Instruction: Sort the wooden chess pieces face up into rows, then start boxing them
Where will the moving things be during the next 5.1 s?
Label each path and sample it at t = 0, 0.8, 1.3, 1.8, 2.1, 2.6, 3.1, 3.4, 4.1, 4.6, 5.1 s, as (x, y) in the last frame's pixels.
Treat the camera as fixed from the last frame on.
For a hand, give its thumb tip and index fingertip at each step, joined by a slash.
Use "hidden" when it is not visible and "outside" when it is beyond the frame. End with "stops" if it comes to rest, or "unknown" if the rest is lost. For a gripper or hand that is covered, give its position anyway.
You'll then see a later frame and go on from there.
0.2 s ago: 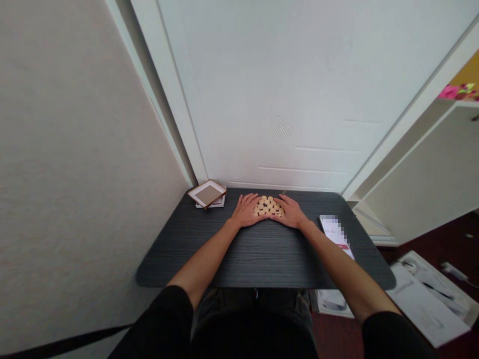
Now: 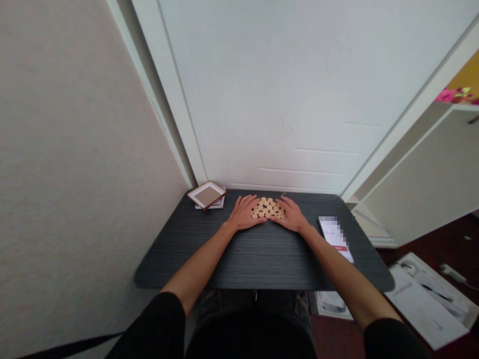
left hand: (266, 221)/(261, 201) (252, 221)/(246, 219) (251, 218)/(245, 214) (255, 220)/(249, 219) (255, 218)/(248, 208) (268, 204)/(267, 195) (268, 207)/(269, 198) (259, 210)/(258, 199) (258, 221)/(250, 199) (253, 231)/(250, 217) (250, 234)/(250, 225)
right hand: (273, 219)/(277, 201) (287, 222)/(291, 218) (289, 221)/(290, 218) (289, 220)/(289, 218) (286, 222)/(289, 216) (279, 215)/(282, 202) (277, 217)/(281, 203) (277, 217)/(280, 204) (280, 224)/(280, 211) (278, 228)/(278, 216) (282, 238)/(281, 233)

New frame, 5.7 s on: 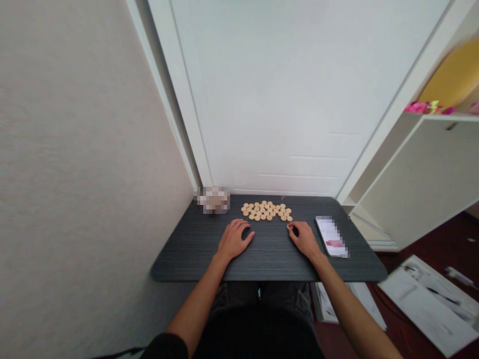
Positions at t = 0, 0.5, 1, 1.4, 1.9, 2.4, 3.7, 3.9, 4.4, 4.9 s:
left hand: (253, 233)/(252, 228) (252, 233)/(251, 228) (251, 232)/(251, 226) (258, 228)/(260, 219) (265, 230)/(265, 228) (266, 237)/(266, 236) (265, 238)/(268, 231) stops
right hand: (291, 230)/(289, 227) (291, 221)/(292, 219) (289, 219)/(290, 217) (288, 221)/(288, 218) (283, 228)/(281, 225) (280, 233)/(276, 232) (267, 234)/(266, 234) (267, 234)/(266, 233) (268, 235)/(265, 230) (272, 230)/(270, 227)

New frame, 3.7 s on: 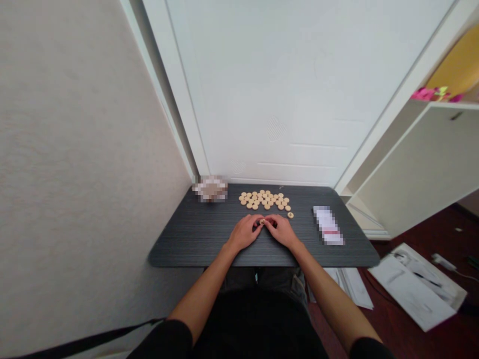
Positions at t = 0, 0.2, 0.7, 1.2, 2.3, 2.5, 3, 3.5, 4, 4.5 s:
round wooden chess piece: (263, 221) (263, 221) (264, 221) (268, 216) (274, 214) stops
left hand: (262, 226)/(266, 220) (261, 225)/(264, 219) (261, 224)/(263, 219) (261, 226)/(265, 218) (266, 218)/(267, 213) (263, 216)/(268, 212) (265, 217)/(267, 212) (262, 213)/(265, 209) (265, 217)/(267, 213) (267, 219)/(268, 217)
right hand: (265, 222)/(263, 222) (264, 222)/(263, 221) (265, 224)/(262, 219) (270, 219)/(268, 215) (276, 214)/(276, 211) (276, 214)/(274, 211) (276, 215)/(272, 211) (275, 215)/(272, 211) (274, 216)/(271, 213) (277, 216)/(275, 215)

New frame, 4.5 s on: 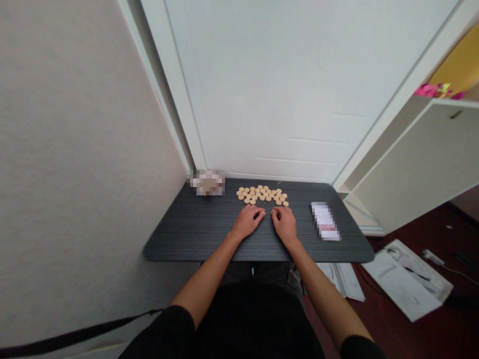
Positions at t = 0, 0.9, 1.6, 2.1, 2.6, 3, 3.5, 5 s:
round wooden chess piece: (288, 210) (288, 210) (287, 210) (287, 210) (280, 214) (275, 215) (273, 215) (287, 212)
round wooden chess piece: (262, 211) (263, 215) (264, 215) (264, 214) (264, 215) (263, 214) (263, 214) (274, 210)
left hand: (265, 215)/(266, 213) (264, 218)/(265, 214) (264, 219)/(266, 217) (263, 219)/(266, 214) (266, 218)/(265, 217) (263, 219)/(265, 216) (265, 217)/(267, 212) (277, 214)/(279, 210)
right hand: (275, 212)/(273, 211) (291, 213)/(289, 208) (275, 222)/(271, 216) (288, 212)/(285, 207) (281, 218)/(277, 212) (274, 219)/(270, 213) (272, 217)/(268, 211) (289, 216)/(284, 209)

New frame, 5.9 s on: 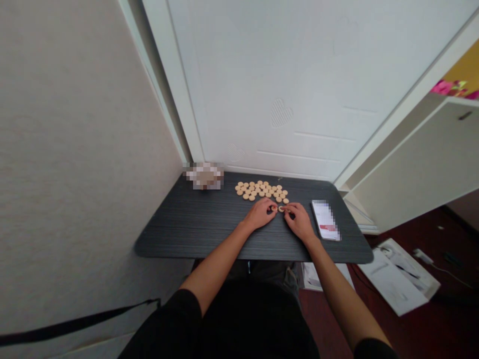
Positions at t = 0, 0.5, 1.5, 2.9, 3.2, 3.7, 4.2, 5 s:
left hand: (275, 211)/(278, 209) (275, 212)/(278, 208) (275, 208)/(277, 203) (265, 218)/(269, 212) (266, 220)/(270, 214) (267, 219)/(270, 213) (268, 219)/(269, 217) (266, 218)/(267, 213)
right hand: (287, 213)/(282, 209) (288, 214)/(283, 209) (289, 213)/(286, 206) (273, 219)/(268, 211) (271, 221)/(268, 215) (269, 222)/(266, 215) (270, 221)/(266, 216) (269, 218)/(266, 213)

